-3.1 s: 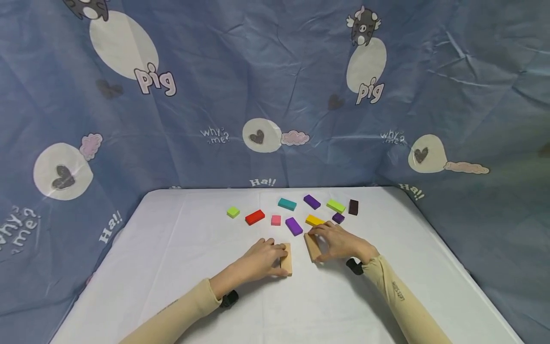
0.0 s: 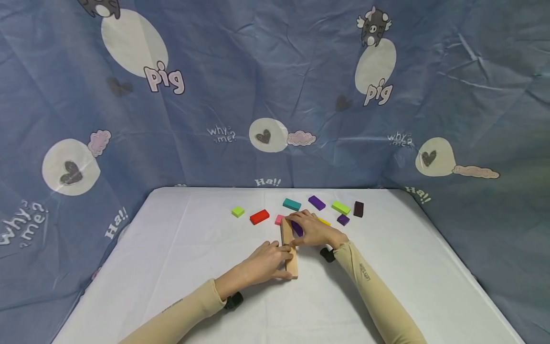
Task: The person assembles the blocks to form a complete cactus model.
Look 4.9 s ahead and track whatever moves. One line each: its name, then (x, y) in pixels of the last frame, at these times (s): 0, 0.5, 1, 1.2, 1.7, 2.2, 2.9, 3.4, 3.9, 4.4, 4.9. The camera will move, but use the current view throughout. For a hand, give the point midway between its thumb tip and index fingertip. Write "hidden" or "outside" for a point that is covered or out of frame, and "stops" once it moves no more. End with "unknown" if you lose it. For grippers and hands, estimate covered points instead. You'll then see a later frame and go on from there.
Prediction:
long wooden block: (292, 262) (292, 261) (292, 261) (292, 262) (293, 268) (294, 273) (295, 283) stops
long wooden block: (287, 231) (288, 232) (288, 233) (289, 233) (289, 237) (290, 242) (290, 247) stops
left hand: (287, 267) (287, 267) (287, 267) (287, 268) (288, 273) (288, 280) (287, 292) (287, 294) (288, 294) (291, 284) (290, 272)
right hand: (282, 231) (283, 230) (282, 231) (282, 232) (283, 236) (284, 240) (283, 247) (283, 248) (284, 248) (286, 234) (300, 219)

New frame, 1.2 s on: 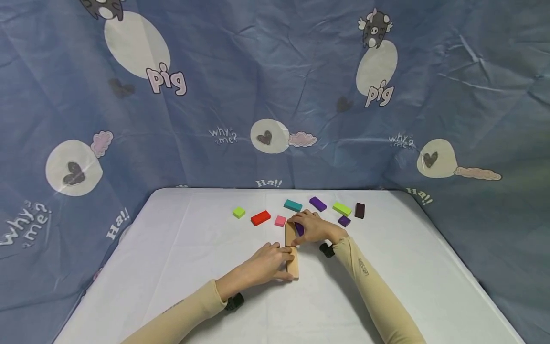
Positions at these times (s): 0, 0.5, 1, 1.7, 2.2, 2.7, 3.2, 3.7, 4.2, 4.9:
long wooden block: (293, 263) (294, 269) (295, 275) (296, 284) stops
long wooden block: (290, 234) (290, 238) (291, 243) (291, 249) stops
left hand: (288, 269) (288, 275) (289, 282) (288, 294) (288, 295) (289, 295) (292, 285) (291, 273) stops
right hand: (283, 233) (284, 237) (285, 241) (284, 249) (284, 249) (285, 249) (287, 235) (301, 220) (300, 220) (280, 218)

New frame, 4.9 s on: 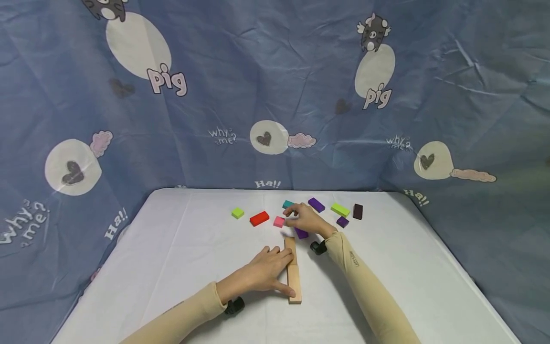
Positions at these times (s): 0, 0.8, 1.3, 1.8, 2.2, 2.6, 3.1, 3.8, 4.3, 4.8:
small pink block: (279, 222) (279, 222) (282, 222) (288, 229) (289, 233) (290, 232) (290, 233) stops
right hand: (279, 218) (275, 221) (278, 221) (282, 229) (283, 232) (284, 232) (284, 232) (284, 236) (284, 234) (293, 227)

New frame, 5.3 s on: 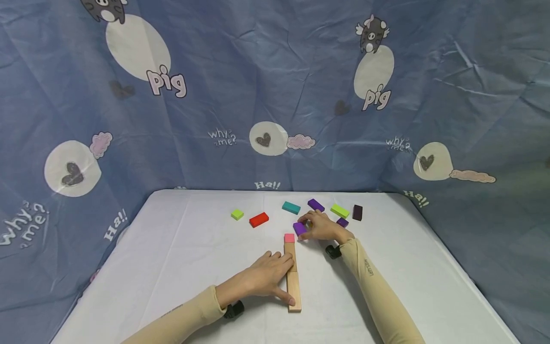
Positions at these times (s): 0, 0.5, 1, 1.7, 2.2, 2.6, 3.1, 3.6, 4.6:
bright purple block: (301, 230) (307, 232) (308, 232) (307, 237) (308, 244) (305, 248) stops
right hand: (293, 231) (300, 232) (300, 233) (304, 237) (305, 245) (301, 249) (300, 249) (302, 239) (314, 226)

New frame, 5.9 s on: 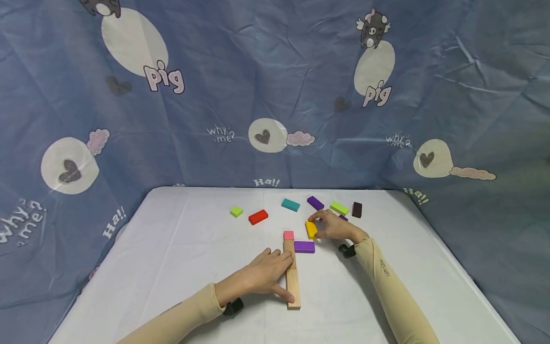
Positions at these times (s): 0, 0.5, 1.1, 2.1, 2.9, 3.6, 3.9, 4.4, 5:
right hand: (306, 230) (306, 232) (306, 233) (317, 218) (335, 206) (334, 209) (332, 211) (332, 210) (323, 214)

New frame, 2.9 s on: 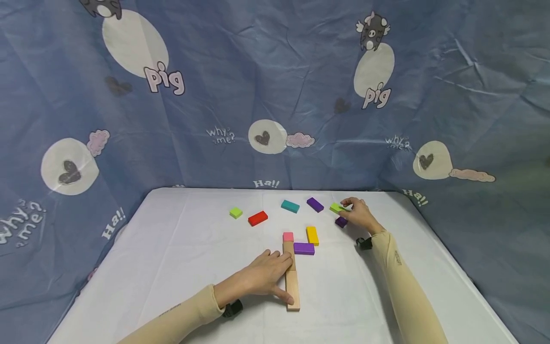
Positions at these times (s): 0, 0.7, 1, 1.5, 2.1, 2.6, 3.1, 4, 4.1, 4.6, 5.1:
lime green rectangular block: (338, 208) (337, 210) (335, 213) (335, 213) (331, 215) (329, 217) (321, 219) (310, 218) stops
right hand: (335, 208) (334, 210) (332, 213) (331, 212) (323, 216) (323, 217) (314, 218) (303, 218) stops

